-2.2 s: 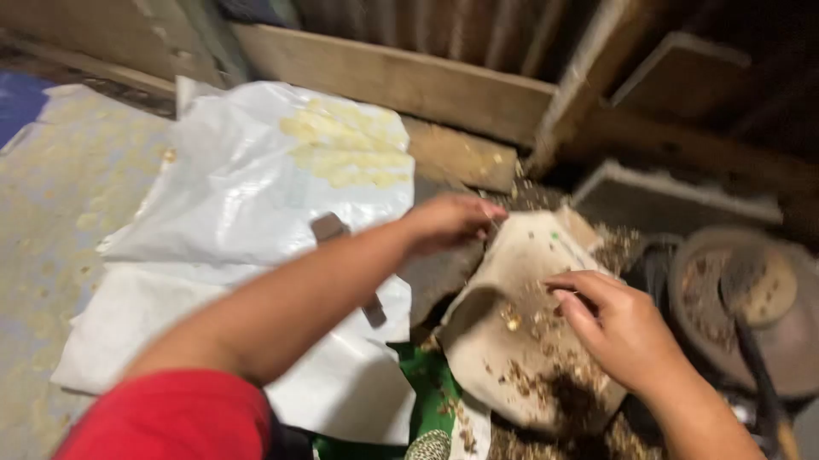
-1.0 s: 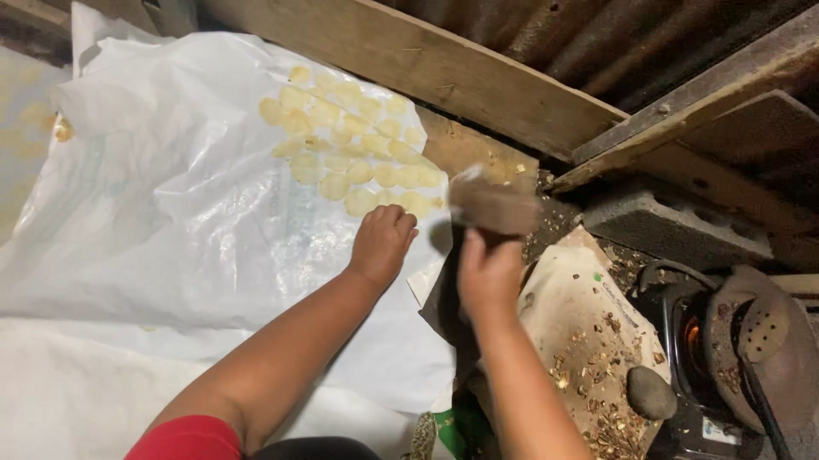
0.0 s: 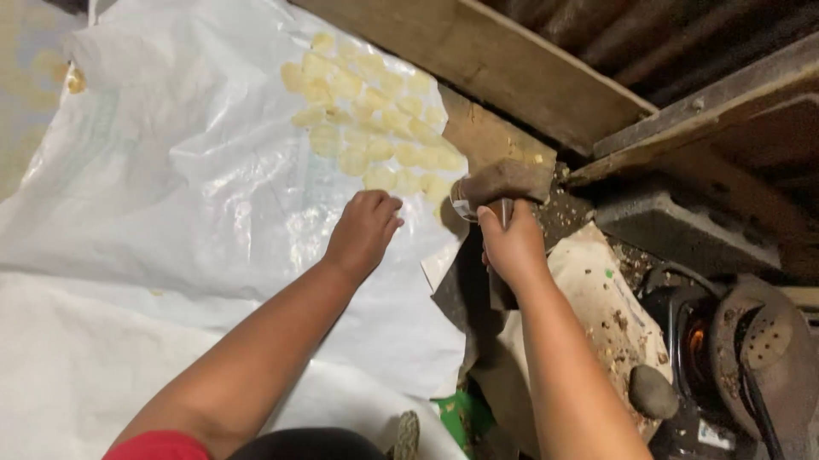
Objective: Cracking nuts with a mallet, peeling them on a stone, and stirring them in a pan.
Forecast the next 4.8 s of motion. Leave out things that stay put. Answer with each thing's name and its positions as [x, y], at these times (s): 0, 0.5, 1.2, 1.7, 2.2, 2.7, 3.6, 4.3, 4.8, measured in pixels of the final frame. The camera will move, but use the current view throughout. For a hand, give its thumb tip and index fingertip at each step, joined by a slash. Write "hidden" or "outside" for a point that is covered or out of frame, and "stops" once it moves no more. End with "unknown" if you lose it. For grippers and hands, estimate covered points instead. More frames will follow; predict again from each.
mallet with dark handle: [502, 199] [542, 151] [527, 159] [439, 207] [439, 197] [406, 208] [400, 206] [371, 196] [368, 200]
left hand: [401, 220]/[399, 208] [424, 217]/[415, 211] [411, 215]/[412, 210] [380, 229]/[376, 211] [375, 210]/[369, 208] [352, 217]/[354, 211] [330, 212]/[337, 204] [317, 205]/[324, 198] [327, 203]/[325, 187]
right hand: [487, 211]/[505, 213] [527, 169]/[530, 179] [507, 179]/[522, 200] [432, 222]/[456, 223] [424, 213]/[450, 215] [400, 231]/[428, 223] [399, 224]/[423, 231] [371, 214]/[394, 222] [375, 224]/[410, 207]

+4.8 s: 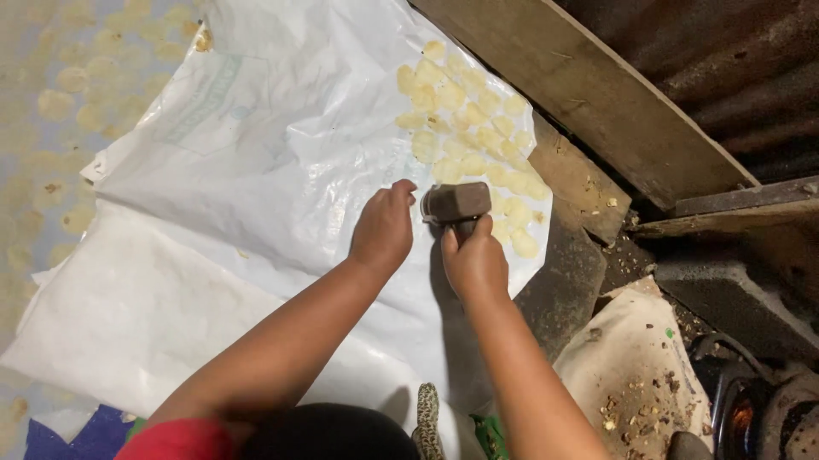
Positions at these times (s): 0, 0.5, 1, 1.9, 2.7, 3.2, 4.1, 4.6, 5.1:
mallet with dark handle: [458, 212] [629, 151] [456, 209] [429, 177] [531, 93] [484, 129] [440, 284] [448, 313] [448, 313]
white plastic sheet with flattened chips: [326, 176] [326, 176] [326, 176] [317, 176] [303, 177] [303, 177] [310, 176] [342, 142] [342, 142]
left hand: [409, 205]/[411, 190] [430, 214]/[441, 203] [392, 207]/[389, 197] [386, 191]/[378, 163] [348, 250]/[355, 239] [390, 193]/[388, 190] [366, 197]/[357, 171] [368, 200]/[357, 172] [364, 211]/[360, 179]
right hand: [452, 235]/[486, 225] [590, 185]/[614, 184] [444, 234]/[470, 227] [423, 201]/[447, 201] [490, 139]/[522, 122] [468, 158]/[484, 167] [427, 311]/[460, 303] [489, 354]/[477, 361] outside

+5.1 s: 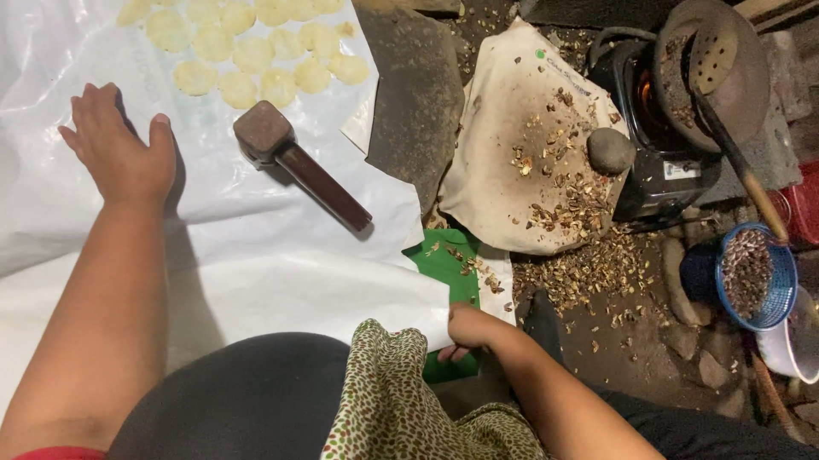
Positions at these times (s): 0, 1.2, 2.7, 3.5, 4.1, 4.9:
perforated metal ladle: [708, 109] [715, 97] outside [738, 104] [737, 111] [743, 108]
left hand: [155, 124]/[114, 90] [369, 229]/[385, 223] [564, 182]/[556, 137] [564, 182]/[554, 140] stops
right hand: [439, 326]/[433, 337] [736, 185]/[756, 191] outside [790, 202]/[775, 180] [804, 209]/[787, 190] [806, 211]/[800, 197]

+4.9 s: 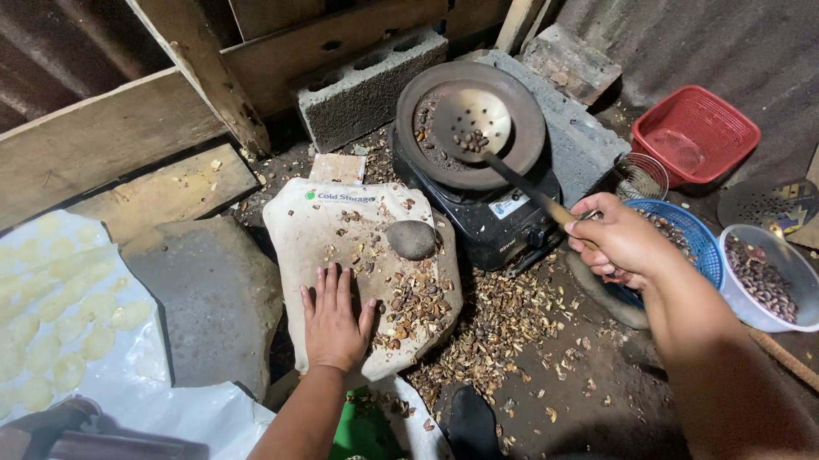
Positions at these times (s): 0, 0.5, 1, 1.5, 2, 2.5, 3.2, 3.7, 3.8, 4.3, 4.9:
perforated metal ladle: [490, 153] [482, 155] [460, 156] [463, 121] [463, 131] stops
round grey stone: [411, 239] [411, 239] [411, 239] [411, 239] [404, 241] [394, 266] [379, 270] [367, 268] [361, 281] [353, 273] [356, 267]
left hand: [375, 300]/[348, 269] [369, 300]/[329, 266] [389, 295]/[351, 259] [364, 288]/[347, 269] [352, 307]/[343, 291] [370, 298]/[353, 277] [356, 295]/[345, 289] [332, 301]/[329, 294] [337, 297]/[332, 292] [333, 304]/[320, 287] [350, 287]/[337, 277]
right hand: [576, 228]/[575, 210] [574, 231]/[569, 215] [563, 253]/[565, 231] [533, 211]/[543, 187] [399, 266]/[382, 234] [382, 276]/[380, 248] [362, 279]/[361, 255] [355, 282]/[354, 258] [350, 292]/[347, 271] [345, 285]/[343, 256] [348, 274]/[350, 247]

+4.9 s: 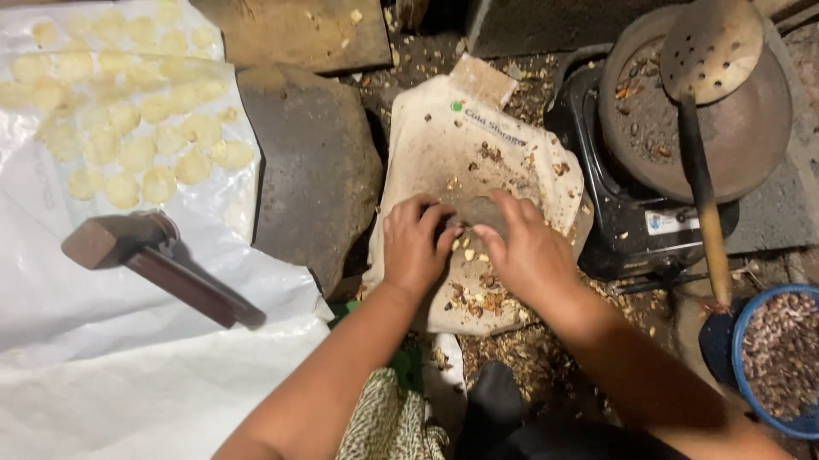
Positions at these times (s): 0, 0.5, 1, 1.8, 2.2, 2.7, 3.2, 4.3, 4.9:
round grey stone: [481, 216] [475, 211] [461, 226] [460, 207] [472, 211] [447, 212] [457, 202] [462, 211] [464, 224]
left hand: [461, 232]/[453, 215] [433, 230]/[430, 220] [435, 243]/[425, 216] [440, 226]/[430, 203] [427, 226]/[427, 213] [428, 236]/[416, 205] [423, 221]/[422, 213] [419, 228]/[423, 207] [419, 227]/[421, 209]
right hand: [482, 225]/[492, 193] [468, 221]/[479, 194] [456, 242]/[449, 210] [454, 223]/[458, 188] [465, 225]/[472, 193] [441, 229]/[436, 199] [456, 220]/[449, 185] [456, 228]/[461, 196] [454, 234]/[458, 212]

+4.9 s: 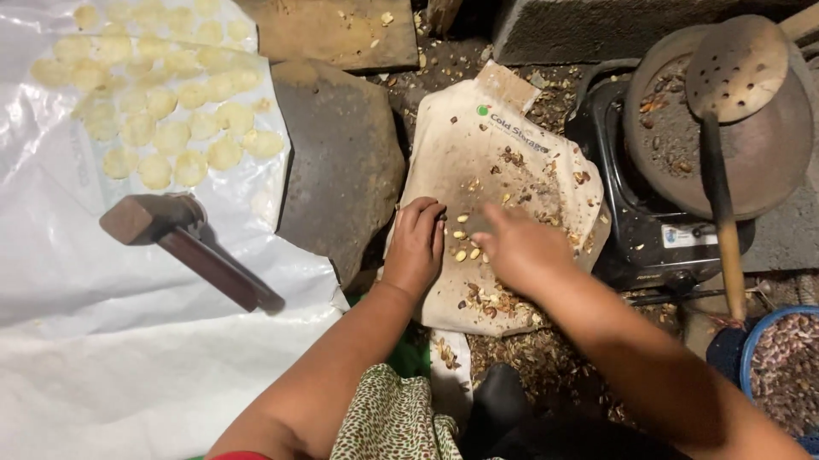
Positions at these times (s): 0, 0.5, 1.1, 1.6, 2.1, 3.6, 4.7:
round grey stone: [486, 222] [493, 210] [475, 200] [466, 195] [460, 206] [537, 201] [537, 201]
left hand: [442, 223]/[444, 206] [464, 221]/[460, 210] [438, 225]/[450, 211] [437, 219]/[427, 185] [447, 227]/[433, 189] [443, 356]/[443, 352] [475, 318]/[478, 331]
right hand: [477, 232]/[480, 211] [498, 220]/[498, 193] [475, 204]/[473, 180] [464, 213]/[463, 177] [456, 217]/[453, 187] [557, 292]/[554, 286] [482, 220]/[482, 226]

